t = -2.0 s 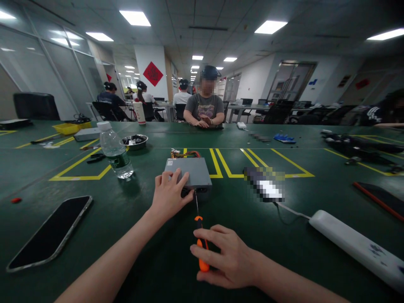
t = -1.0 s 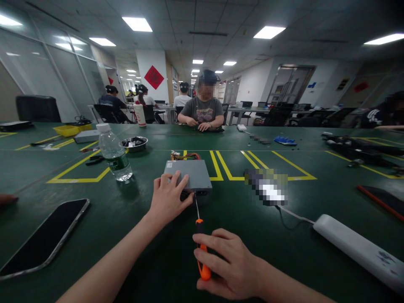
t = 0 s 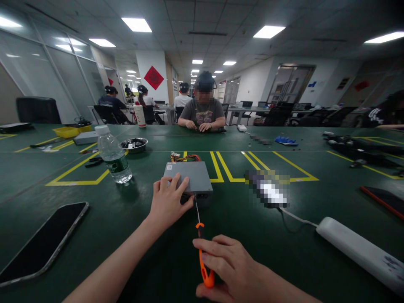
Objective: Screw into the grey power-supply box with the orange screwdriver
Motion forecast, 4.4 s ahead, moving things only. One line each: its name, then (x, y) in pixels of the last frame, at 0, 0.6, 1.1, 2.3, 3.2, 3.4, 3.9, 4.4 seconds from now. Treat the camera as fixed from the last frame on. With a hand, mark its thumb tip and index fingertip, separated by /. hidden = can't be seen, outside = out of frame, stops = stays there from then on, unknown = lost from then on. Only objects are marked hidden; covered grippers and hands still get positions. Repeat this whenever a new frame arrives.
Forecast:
right hand: (202, 301)/(200, 263) (203, 295)/(196, 263) (208, 293)/(196, 261) (206, 294)/(199, 257) (201, 296)/(200, 259) (203, 293)/(194, 261) (201, 295)/(195, 260) (204, 291)/(199, 256)

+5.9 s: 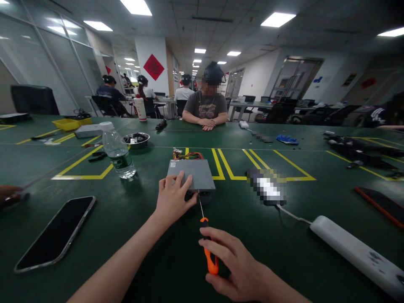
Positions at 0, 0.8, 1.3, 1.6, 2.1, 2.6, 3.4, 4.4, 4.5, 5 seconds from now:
orange and black screwdriver: (208, 238) (230, 238) (228, 236) (223, 236) (217, 239) (217, 240) (223, 240) stops
right hand: (210, 281)/(203, 247) (235, 264)/(230, 245) (231, 261)/(227, 242) (227, 268)/(217, 242) (222, 281)/(212, 248) (218, 281)/(210, 250) (221, 276)/(219, 250) (227, 286)/(224, 245) (226, 283)/(218, 246) (226, 281)/(219, 244)

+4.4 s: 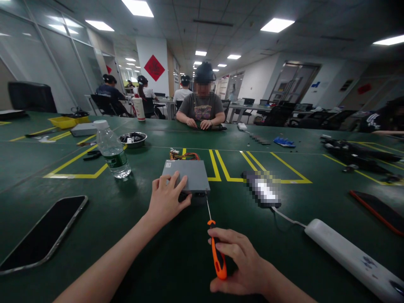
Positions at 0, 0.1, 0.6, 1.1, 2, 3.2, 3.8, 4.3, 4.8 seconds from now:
orange and black screwdriver: (215, 242) (213, 242) (216, 243) (219, 241) (212, 242) (213, 243) (207, 249) (201, 242) (197, 243)
right hand: (217, 291)/(215, 248) (216, 287)/(209, 249) (216, 285)/(211, 247) (221, 278)/(213, 245) (214, 282)/(207, 250) (214, 281)/(211, 250) (212, 291)/(208, 257) (202, 286)/(198, 253) (196, 291)/(194, 254)

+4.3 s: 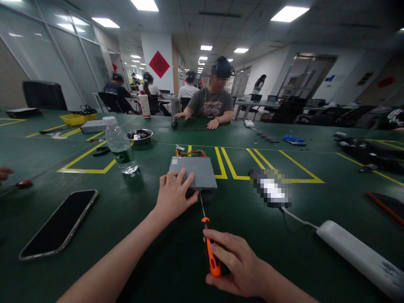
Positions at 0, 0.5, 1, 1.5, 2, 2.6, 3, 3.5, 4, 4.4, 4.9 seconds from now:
right hand: (211, 282)/(207, 249) (205, 287)/(202, 250) (205, 285)/(199, 254) (205, 282)/(198, 257) (207, 280)/(199, 258) (208, 279)/(202, 261) (208, 277)/(201, 259) (209, 280)/(205, 258) stops

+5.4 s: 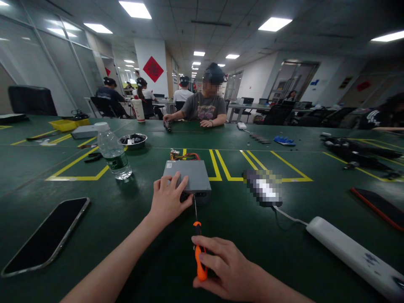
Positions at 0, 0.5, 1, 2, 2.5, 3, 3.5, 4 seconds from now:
right hand: (198, 289)/(197, 262) (198, 286)/(196, 261) (196, 288)/(193, 263) (202, 282)/(195, 259) (201, 280)/(197, 257) (201, 278)/(198, 257) (201, 287)/(199, 260) (199, 288)/(199, 261)

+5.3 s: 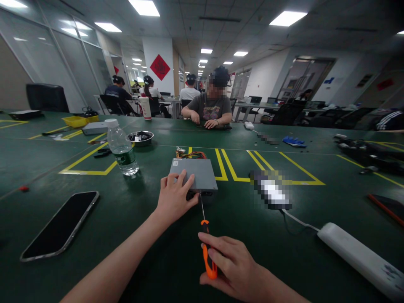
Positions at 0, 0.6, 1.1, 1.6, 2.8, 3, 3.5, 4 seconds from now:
orange and black screwdriver: (208, 242) (206, 242) (205, 243) (216, 244) (221, 242) (219, 243) stops
right hand: (207, 284)/(205, 256) (207, 285)/(202, 250) (205, 283)/(198, 254) (219, 281)/(215, 255) (223, 282)/(221, 255) (223, 281)/(213, 255) stops

